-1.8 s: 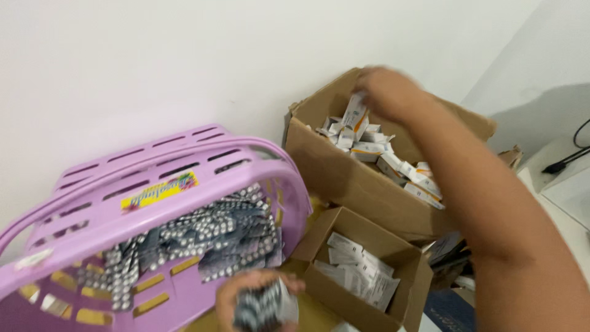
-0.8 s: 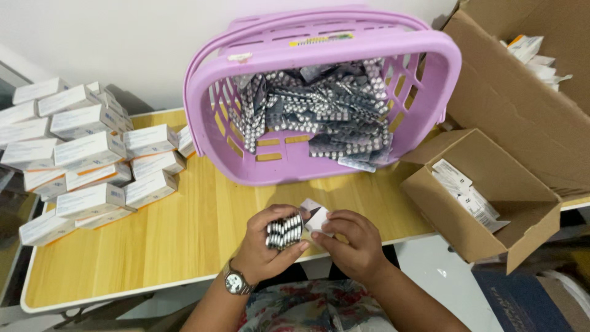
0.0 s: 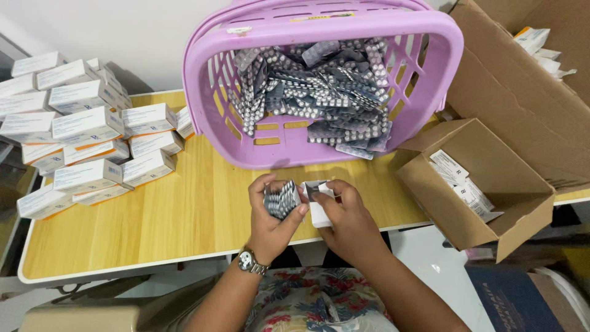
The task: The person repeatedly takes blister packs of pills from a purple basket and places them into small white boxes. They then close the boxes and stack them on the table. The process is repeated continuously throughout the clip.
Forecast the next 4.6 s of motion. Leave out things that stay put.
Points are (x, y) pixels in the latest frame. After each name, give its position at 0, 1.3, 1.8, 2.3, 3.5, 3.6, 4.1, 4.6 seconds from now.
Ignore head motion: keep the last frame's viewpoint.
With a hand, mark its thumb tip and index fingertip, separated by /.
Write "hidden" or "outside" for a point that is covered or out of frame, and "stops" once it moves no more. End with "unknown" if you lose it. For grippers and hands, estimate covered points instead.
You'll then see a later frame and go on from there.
small white medicine box: (319, 203) (289, 180) (290, 186) stops
stack of pill blister packs: (281, 200) (268, 144) (282, 154) (284, 159) (287, 163) (290, 164) (283, 164) (286, 167)
left hand: (303, 208)/(277, 177) (288, 150)/(259, 118) (300, 167)/(273, 130) (303, 174)/(281, 139) (302, 178)/(285, 140) (303, 178)/(289, 142) (296, 180)/(280, 136) (281, 168)/(280, 149)
right hand: (321, 222)/(321, 195) (303, 181)/(297, 172) (309, 169)/(306, 141) (299, 164)/(297, 140) (300, 169)/(298, 139) (301, 170)/(299, 139) (297, 171)/(290, 139) (296, 178)/(287, 146)

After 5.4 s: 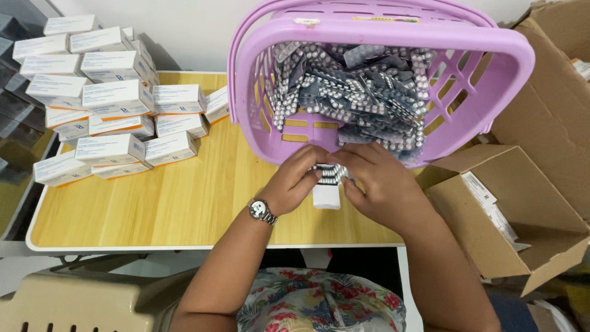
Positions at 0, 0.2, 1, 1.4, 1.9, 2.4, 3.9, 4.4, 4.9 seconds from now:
left hand: (315, 175)/(330, 163) (311, 178)/(330, 164) (316, 184)/(333, 179) (315, 183)/(325, 174) (328, 208)/(320, 174) (327, 206)/(319, 160) (328, 204)/(319, 152) (295, 194)/(289, 176) (309, 199)/(315, 179)
right hand: (345, 182)/(335, 156) (347, 181)/(335, 151) (343, 181)/(329, 151) (350, 187)/(333, 165) (375, 163)/(366, 139) (345, 169)/(348, 165) (330, 177)/(329, 167) (355, 178)/(359, 167) (342, 190)/(337, 179)

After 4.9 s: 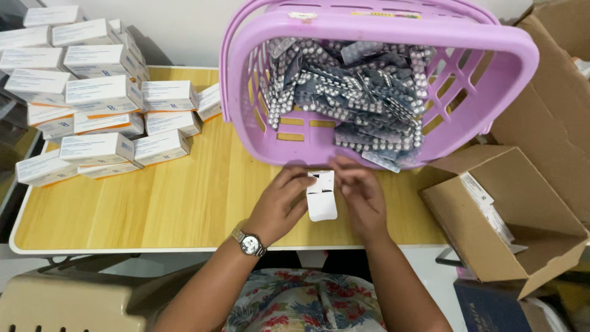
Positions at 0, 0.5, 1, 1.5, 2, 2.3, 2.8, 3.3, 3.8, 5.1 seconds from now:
small white medicine box: (321, 192) (322, 195) (319, 193) (319, 195) (321, 195) (321, 194) (322, 197) (322, 198) (320, 197) outside
left hand: (306, 200)/(312, 179) (314, 212)/(311, 191) (311, 213)/(308, 195) (311, 213)/(307, 195) (310, 212)/(310, 198) (308, 210)/(319, 198) (306, 214)/(318, 202) (309, 216)/(318, 203) (309, 211)/(317, 198) outside
right hand: (340, 191)/(335, 180) (324, 195)/(328, 184) (327, 208)/(331, 198) (326, 210)/(327, 198) (329, 203)/(329, 194) (327, 198)/(332, 191) (324, 206)/(335, 197) (325, 209)/(334, 200) (328, 193)/(337, 190) (293, 215)/(293, 201)

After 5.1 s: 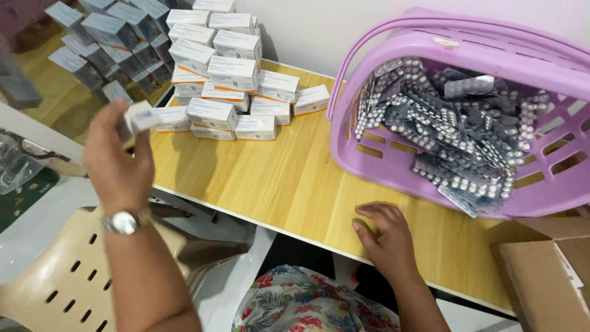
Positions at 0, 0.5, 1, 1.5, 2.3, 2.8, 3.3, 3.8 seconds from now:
small white medicine box: (139, 120) (170, 112) (161, 111) (153, 111) stops
stack of pill blister packs: hidden hidden hidden (469, 109) (397, 116) (411, 124) (412, 122) (412, 135)
silver pill blister pack: hidden hidden hidden hidden (426, 136) (438, 139) (428, 123) (426, 151)
left hand: (150, 131)/(131, 112) (183, 126)/(183, 92) (462, 183)/(492, 170) (447, 132)/(449, 124) (398, 106)/(396, 99) (405, 109)/(408, 105) (417, 118)/(413, 100) (414, 129)/(425, 117)
right hand: (356, 225)/(359, 212) (368, 227)/(371, 218) (411, 250)/(415, 239) (421, 237)/(422, 229) (434, 146)/(442, 141) (443, 153)/(446, 150) (443, 149)/(443, 128) (445, 144)/(465, 120)

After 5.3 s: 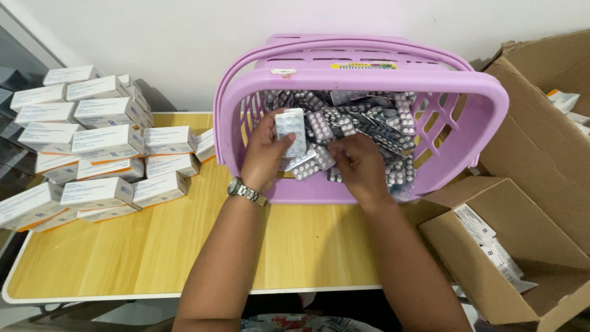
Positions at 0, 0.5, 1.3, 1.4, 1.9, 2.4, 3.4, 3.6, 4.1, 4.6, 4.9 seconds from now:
stack of pill blister packs: (290, 132) (287, 129) (315, 147) (312, 147) (318, 138) (298, 128) (318, 159) (320, 158) (303, 137) (276, 134) (282, 129)
silver pill blister pack: (315, 161) (315, 177) (345, 146) (344, 146) (338, 136) hidden hidden hidden hidden hidden hidden
silver pill blister pack: hidden hidden hidden hidden hidden (324, 154) (339, 160) hidden hidden hidden hidden
left hand: (295, 138)/(291, 113) (288, 134)/(284, 107) (315, 154)/(316, 127) (314, 151)/(313, 123) (318, 141)/(315, 113) (299, 134)/(291, 101) (315, 163)/(323, 140) (315, 162)/(328, 138) (290, 136)/(308, 114) (293, 127)/(289, 121) (297, 127)/(295, 122)
right hand: (333, 155)/(331, 145) (309, 198)/(306, 190) (352, 144)/(354, 125) (355, 142)/(362, 129) (343, 147)/(346, 132) (322, 166)/(325, 147) (348, 148)/(348, 138) (349, 141)/(340, 135) (307, 165)/(306, 158) (343, 154)/(337, 148) (348, 153)/(344, 150)

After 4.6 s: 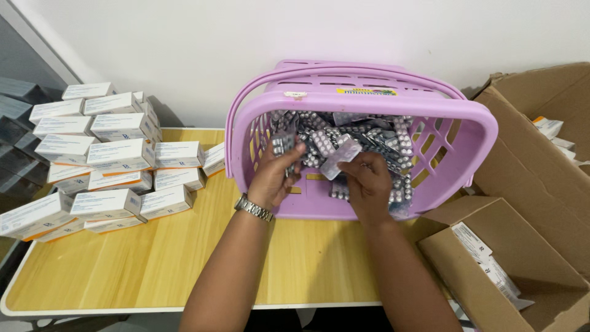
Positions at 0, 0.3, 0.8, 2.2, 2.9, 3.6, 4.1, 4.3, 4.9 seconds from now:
stack of pill blister packs: (283, 150) (289, 146) (306, 150) (338, 176) (318, 160) (309, 155) (321, 166) (308, 155) (310, 159)
silver pill blister pack: hidden hidden hidden hidden (343, 164) (336, 156) (341, 171) (355, 158) hidden
left hand: (299, 144)/(295, 138) (304, 144)/(301, 140) (322, 155)/(312, 131) (331, 178)/(347, 160) (334, 170)/(329, 145) (326, 165)/(317, 138) (328, 179)/(334, 154) (327, 163)/(323, 139) (319, 154)/(316, 134)
right hand: (346, 170)/(340, 165) (351, 169)/(347, 166) (355, 158)/(351, 147) (360, 161)/(352, 162) (348, 173)/(343, 164) (345, 177)/(340, 173) (354, 170)/(361, 146) (357, 162)/(360, 150) (342, 201)/(342, 183)

